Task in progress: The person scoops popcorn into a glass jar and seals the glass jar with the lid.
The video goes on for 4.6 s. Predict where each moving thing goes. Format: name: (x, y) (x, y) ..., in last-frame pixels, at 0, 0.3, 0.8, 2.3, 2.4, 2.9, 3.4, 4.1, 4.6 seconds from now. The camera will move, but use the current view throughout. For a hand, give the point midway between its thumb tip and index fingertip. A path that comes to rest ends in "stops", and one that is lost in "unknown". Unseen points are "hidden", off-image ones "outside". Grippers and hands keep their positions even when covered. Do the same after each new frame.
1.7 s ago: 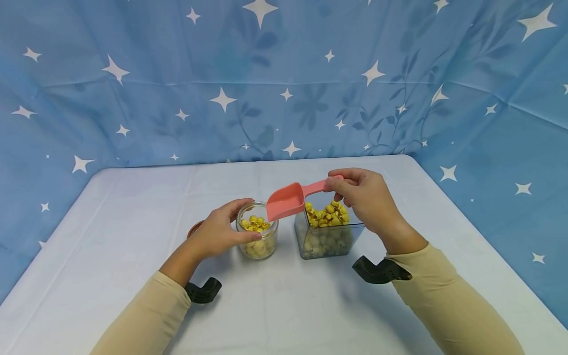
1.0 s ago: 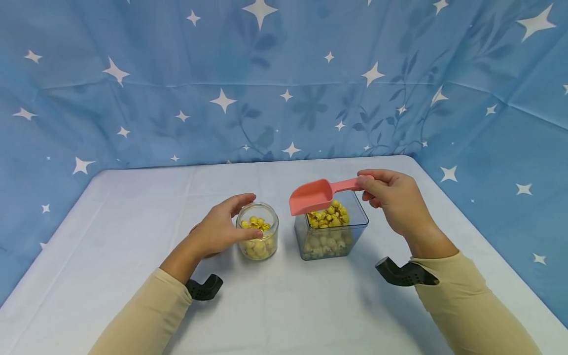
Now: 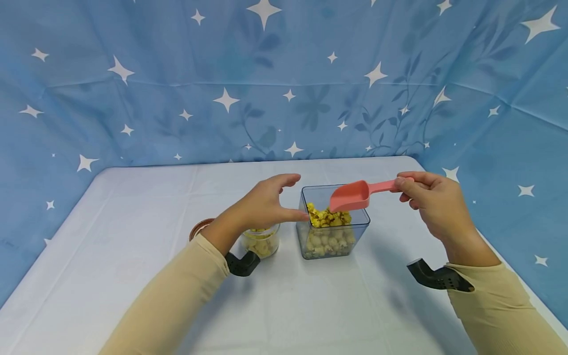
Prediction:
pink plastic scoop: (359, 193) (357, 195) (356, 196) (341, 204) (341, 204) (342, 205) (338, 209) (331, 211) (327, 210)
left hand: (309, 196) (319, 203) (320, 205) unknown
right hand: (399, 179) (397, 178) (386, 180) (362, 185) (363, 185) (363, 189) (361, 193) (354, 201) (351, 198)

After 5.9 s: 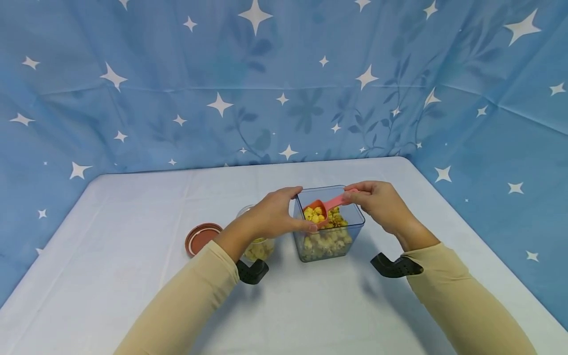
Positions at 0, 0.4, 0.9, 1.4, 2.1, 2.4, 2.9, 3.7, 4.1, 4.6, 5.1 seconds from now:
pink plastic scoop: (323, 209) (328, 203) (332, 200) (337, 193) (306, 193) (293, 198) (286, 203) (283, 203) (287, 203) (304, 197) (331, 195)
left hand: (315, 206) (314, 207) (313, 206) (307, 201) (268, 209) (264, 218) (260, 220) stops
right hand: (349, 193) (362, 188) (367, 188) (375, 183) (344, 177) (332, 179) (321, 182) (315, 183) (321, 182) (343, 178) (370, 182)

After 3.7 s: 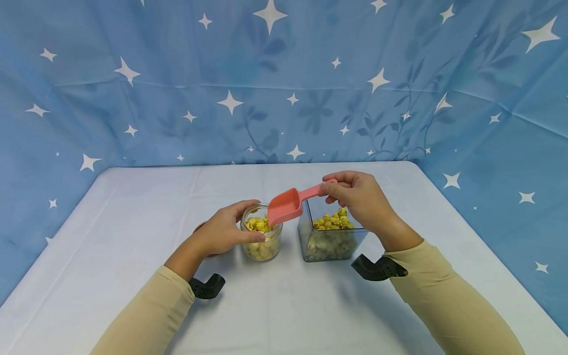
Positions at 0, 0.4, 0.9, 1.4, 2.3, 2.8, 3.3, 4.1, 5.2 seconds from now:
pink plastic scoop: (292, 203) (295, 203) (313, 198) (340, 197) (334, 214) stops
left hand: (267, 220) (267, 220) (266, 220) (265, 220) (264, 219) (264, 219) (250, 215) (215, 231) (221, 228)
right hand: (325, 184) (330, 184) (352, 181) (381, 185) (368, 202) (367, 200) (367, 186) (270, 215) (269, 223)

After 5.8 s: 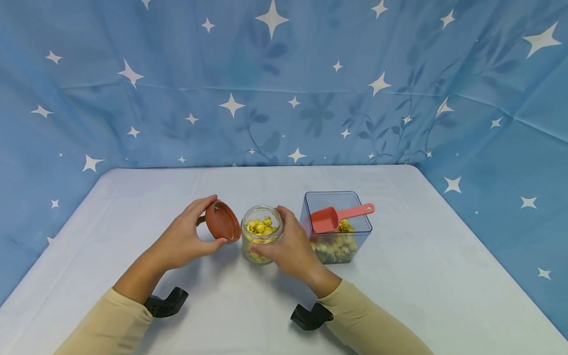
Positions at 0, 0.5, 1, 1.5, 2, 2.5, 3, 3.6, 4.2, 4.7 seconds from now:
round brown jar lid: (222, 221) (249, 214) (265, 217) (266, 219) (262, 221) stops
left hand: (225, 219) (257, 208) (275, 211) (276, 216) (263, 216) (255, 218) (265, 230) stops

